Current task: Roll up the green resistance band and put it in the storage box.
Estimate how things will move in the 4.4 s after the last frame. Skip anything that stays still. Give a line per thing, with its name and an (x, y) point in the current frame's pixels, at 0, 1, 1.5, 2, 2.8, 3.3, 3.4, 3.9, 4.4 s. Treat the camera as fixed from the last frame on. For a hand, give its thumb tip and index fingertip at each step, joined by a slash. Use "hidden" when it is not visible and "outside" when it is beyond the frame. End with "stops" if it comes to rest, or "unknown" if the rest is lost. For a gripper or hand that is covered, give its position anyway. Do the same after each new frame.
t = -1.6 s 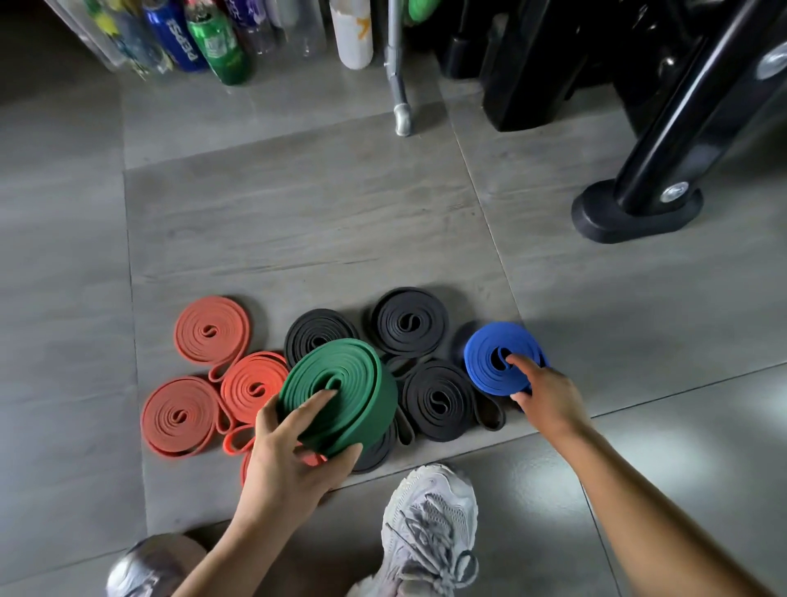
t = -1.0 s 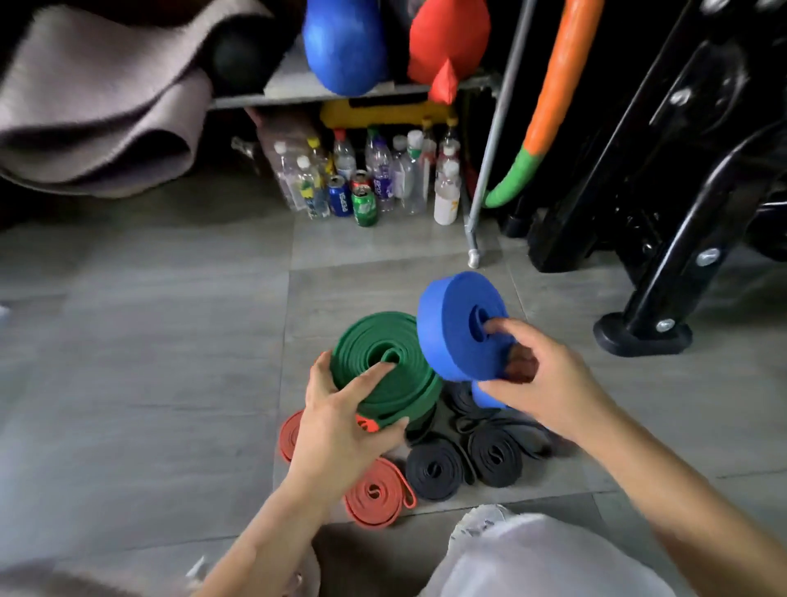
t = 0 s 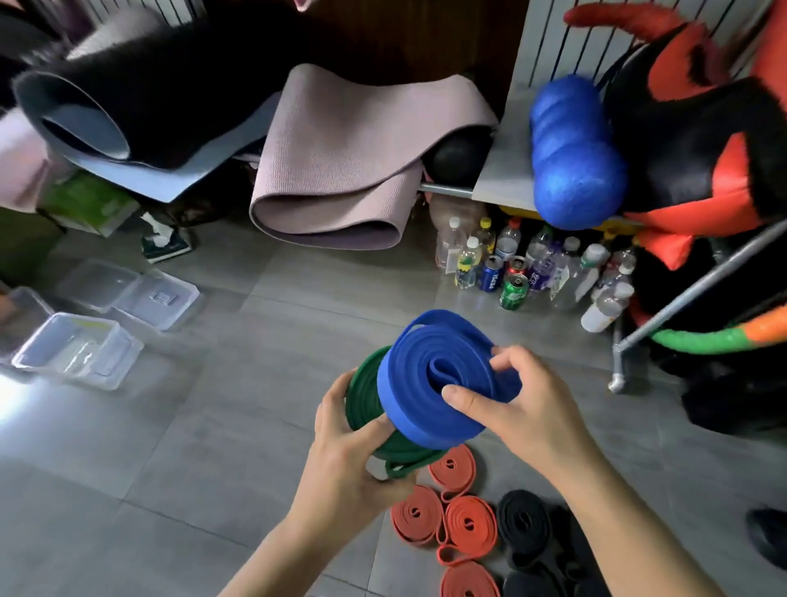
green resistance band: (375, 412) hidden outside outside (43, 328) (18, 336) stops
blue resistance band: (439, 380) hidden outside outside (5, 329) (2, 334) outside outside outside

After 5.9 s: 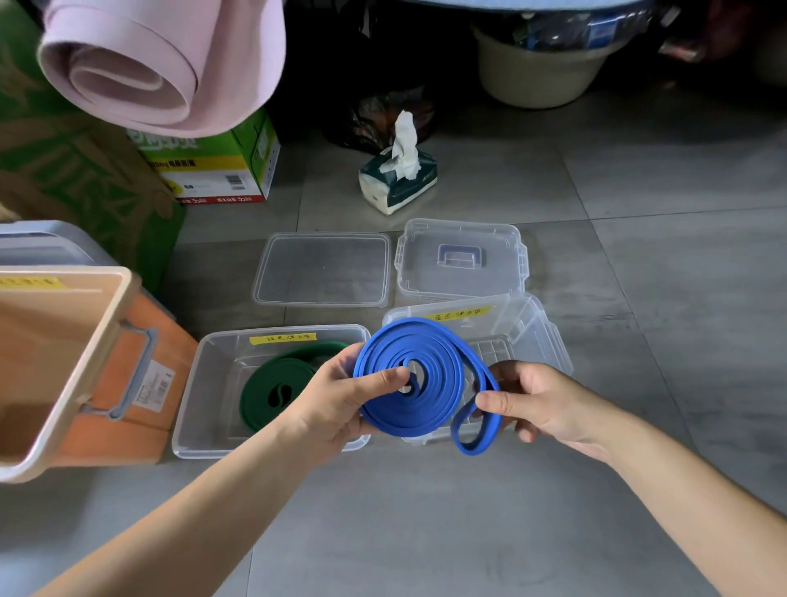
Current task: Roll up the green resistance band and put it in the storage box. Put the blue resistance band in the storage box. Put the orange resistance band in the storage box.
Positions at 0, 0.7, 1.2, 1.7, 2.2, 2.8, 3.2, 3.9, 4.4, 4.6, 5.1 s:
blue resistance band: (412, 378) (468, 352) (451, 374) (453, 367) (455, 371) (461, 355) (461, 355) (461, 355) (461, 355) (461, 355) hidden
left hand: (417, 381)/(411, 354) (455, 346)/(443, 352) (428, 373)/(428, 370) (435, 369)/(430, 358) (440, 346)/(438, 361) (470, 119)/(462, 166) unknown
right hand: (469, 398)/(469, 396) (479, 365)/(488, 372) (462, 381)/(479, 375) (485, 393)/(476, 383) (486, 413)/(472, 410) unknown

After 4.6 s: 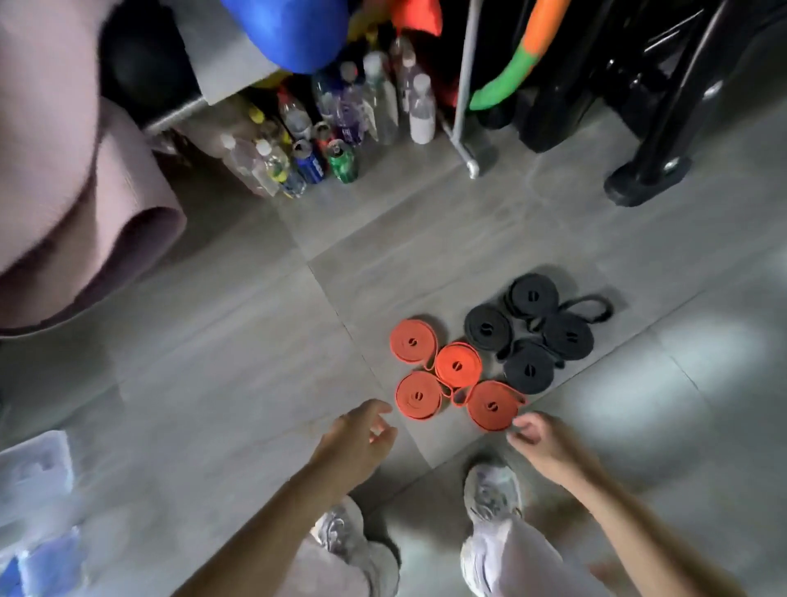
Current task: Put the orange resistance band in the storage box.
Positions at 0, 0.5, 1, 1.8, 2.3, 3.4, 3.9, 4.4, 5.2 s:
orange resistance band: (418, 395) (418, 395) (408, 403) (491, 409) (488, 412) hidden hidden hidden hidden
orange resistance band: (413, 341) (413, 341) (413, 341) (413, 341) (413, 343) (491, 408) (486, 414) hidden hidden
bright orange resistance band: (457, 366) (457, 366) (457, 366) (457, 366) (457, 366) (457, 366) (441, 357) (493, 401) (492, 409)
left hand: (394, 423)/(393, 405) (402, 404)/(390, 395) (396, 407)/(390, 391) (471, 412)/(472, 393) (402, 352)/(385, 339) (471, 408)/(464, 391) (429, 362)/(425, 348) (482, 411)/(478, 399) (494, 408)/(474, 399)
right hand: (505, 436)/(510, 427) (437, 387)/(434, 372) (424, 403)/(429, 391) (514, 399)/(521, 396) (436, 344)/(442, 331) (505, 400)/(515, 393) (453, 366)/(465, 359) (505, 398)/(516, 391) (481, 407)/(495, 375)

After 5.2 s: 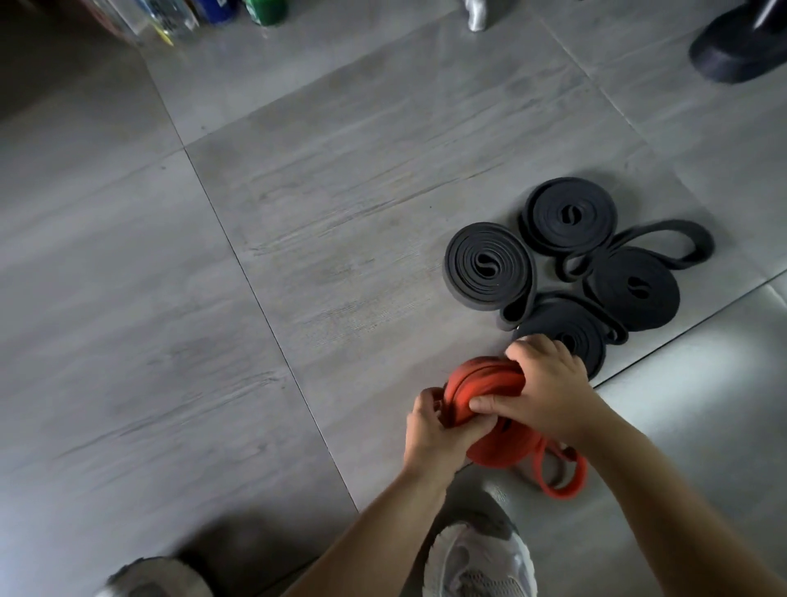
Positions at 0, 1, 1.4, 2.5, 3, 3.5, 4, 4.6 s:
bright orange resistance band: (492, 412) hidden hidden hidden hidden hidden outside outside

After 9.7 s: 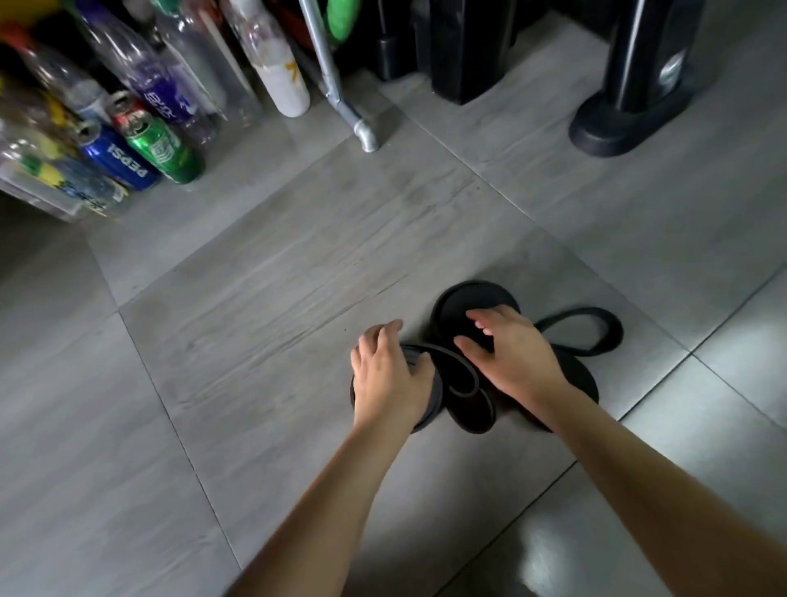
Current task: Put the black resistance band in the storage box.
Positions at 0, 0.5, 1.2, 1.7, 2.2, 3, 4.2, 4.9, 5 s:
black resistance band: (473, 313) (493, 277) (392, 387) (391, 385) (391, 385) hidden hidden hidden hidden
black resistance band: (571, 384) (571, 384) (571, 384) (547, 382) (539, 382) (384, 385) (407, 402) (409, 375) (297, 352)
left hand: (423, 347)/(395, 312) (456, 281)/(464, 260) (370, 407)/(357, 391) (387, 380)/(346, 349) (387, 381)/(350, 349) (363, 363)/(368, 367) (392, 396)/(394, 383) (353, 355)/(335, 328) (144, 318)/(215, 291)
right hand: (456, 334)/(469, 305) (515, 281)/(526, 291) (412, 373)/(434, 329) (536, 415)/(531, 331) (533, 444)/(542, 331) (364, 452)/(384, 330) (390, 389)/(394, 361) (369, 358)/(377, 290) (207, 308)/(289, 245)

